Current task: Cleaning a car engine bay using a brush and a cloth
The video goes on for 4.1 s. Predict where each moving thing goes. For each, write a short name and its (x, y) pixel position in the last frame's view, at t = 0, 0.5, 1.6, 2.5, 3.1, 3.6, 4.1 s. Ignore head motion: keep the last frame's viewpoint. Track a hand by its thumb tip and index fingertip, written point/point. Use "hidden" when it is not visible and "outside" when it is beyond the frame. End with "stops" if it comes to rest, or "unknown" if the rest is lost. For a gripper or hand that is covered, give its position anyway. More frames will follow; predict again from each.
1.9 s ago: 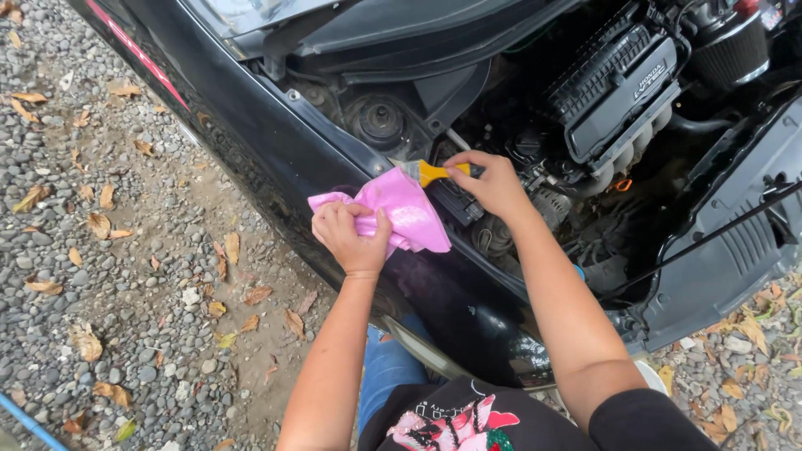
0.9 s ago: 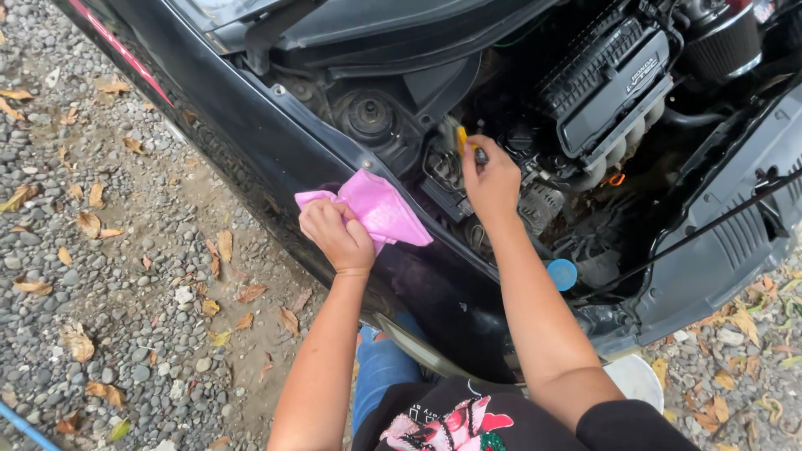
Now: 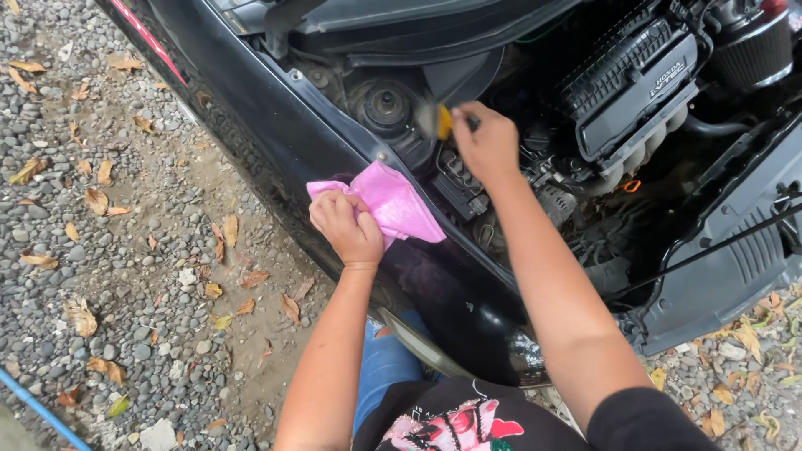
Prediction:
yellow-handled paintbrush: (444, 121) (447, 130) (377, 87) (418, 101) (362, 75) (349, 91) (355, 83)
left hand: (359, 211)/(360, 214) (361, 207)/(360, 209) (365, 202)/(367, 195) stops
right hand: (456, 113)/(455, 112) (469, 126)/(464, 121) (377, 91)/(386, 89) (400, 92)/(408, 97) (370, 93)/(365, 76) (357, 96)/(355, 86) (366, 89)/(361, 77)

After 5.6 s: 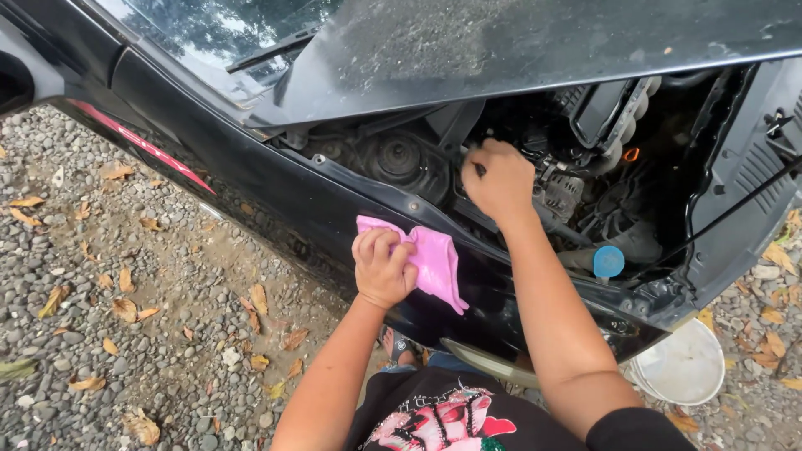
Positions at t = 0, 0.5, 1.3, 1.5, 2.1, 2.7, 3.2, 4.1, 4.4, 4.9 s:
yellow-handled paintbrush: (475, 167) (370, 165) (467, 161) (448, 177) (498, 188) (470, 187) (348, 156) (342, 155) (332, 153) (336, 152)
right hand: (465, 166)/(459, 173) (364, 170)/(368, 179) (469, 165)/(478, 167) (463, 162)/(455, 173) (497, 182)/(491, 189) (486, 201)/(478, 190) (370, 169)/(352, 157) (358, 175)/(349, 160) (352, 176)/(332, 154) (358, 171)/(339, 155)

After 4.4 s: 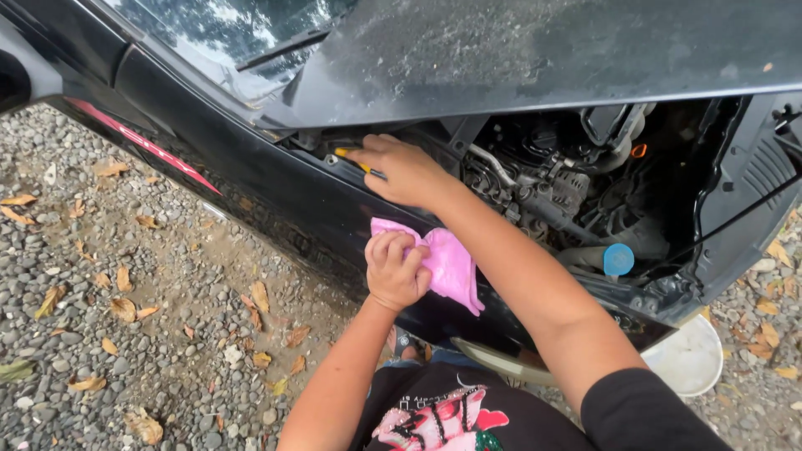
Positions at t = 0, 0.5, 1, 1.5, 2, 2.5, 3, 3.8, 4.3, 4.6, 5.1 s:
yellow-handled paintbrush: (346, 154) (349, 153) (395, 169) (384, 173) (393, 155) (383, 157) (398, 178) (407, 179) (429, 187) (443, 192) (419, 161)
right hand: (367, 178)/(345, 156) (372, 173)/(352, 156) (394, 173)/(392, 175) (384, 179)/(382, 178) (381, 156)/(395, 171) (393, 164)/(387, 163) (404, 170)/(393, 173) (417, 161)/(402, 165) (481, 163)/(481, 165) (464, 195)/(447, 189) (446, 175)/(424, 162)

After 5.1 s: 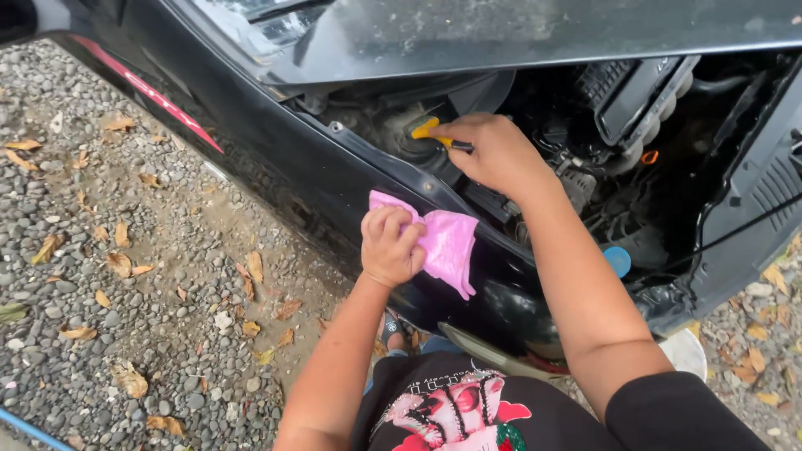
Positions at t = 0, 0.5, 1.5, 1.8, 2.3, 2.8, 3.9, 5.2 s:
yellow-handled paintbrush: (426, 129) (422, 110) (531, 159) (498, 186) (475, 159) (496, 138) (454, 118) (446, 146)
right hand: (452, 146)/(431, 131) (436, 116)/(426, 103) (540, 173)/(532, 165) (516, 186)/(511, 181) (493, 165)/(485, 161) (485, 133)/(482, 133) (451, 123)/(449, 124) (431, 141)/(429, 152)

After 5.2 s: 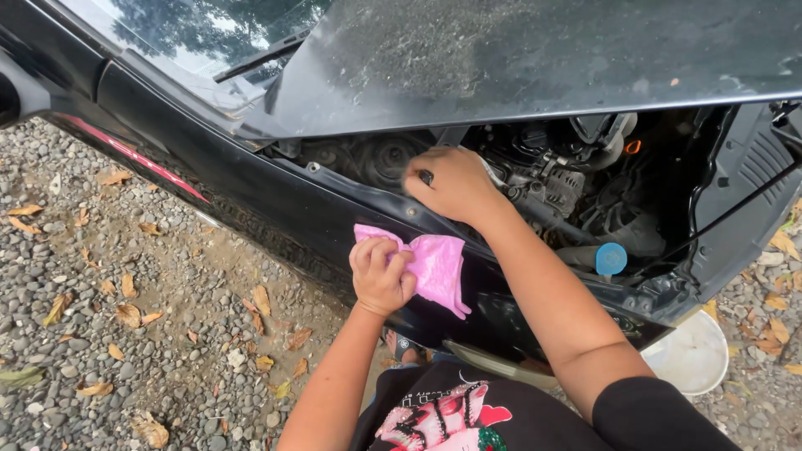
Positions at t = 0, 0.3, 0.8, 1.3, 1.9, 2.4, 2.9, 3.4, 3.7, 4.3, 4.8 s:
yellow-handled paintbrush: (422, 177) (347, 158) (373, 168) (438, 198) (464, 195) (474, 229) (459, 163) (457, 197) (378, 157) (527, 208) (476, 161)
right hand: (407, 175)/(407, 184) (356, 173)/(349, 168) (358, 171)/(361, 179) (435, 191)/(434, 203) (482, 194)/(472, 191) (480, 229)/(471, 222) (466, 175)/(466, 162) (445, 163)/(456, 176) (382, 163)/(380, 158) (516, 183)/(533, 187) (471, 167)/(469, 160)

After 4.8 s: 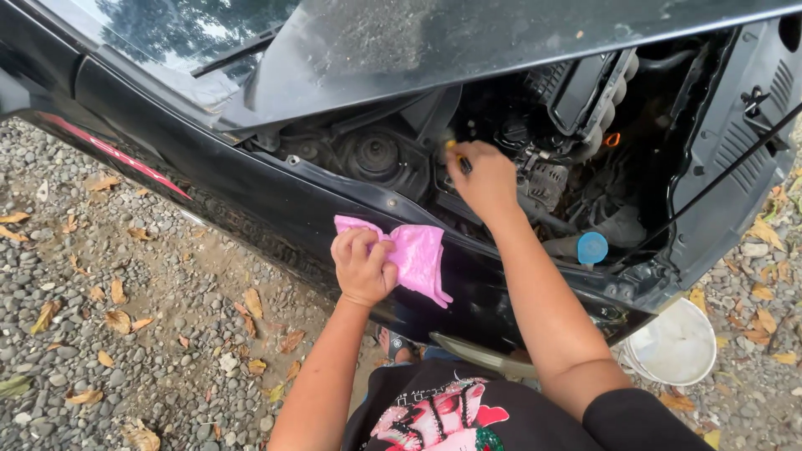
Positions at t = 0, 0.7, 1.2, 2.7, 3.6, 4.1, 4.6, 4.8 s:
yellow-handled paintbrush: (452, 149) (400, 151) (403, 144) (371, 148) (400, 147) (399, 151) (400, 146) (392, 148)
right hand: (447, 155)/(446, 149) (405, 147)/(403, 145) (399, 157)/(399, 156) (369, 160)/(374, 163) (406, 143)/(406, 141) (411, 129)/(415, 141) (404, 145)/(411, 138) (391, 140)/(400, 140)

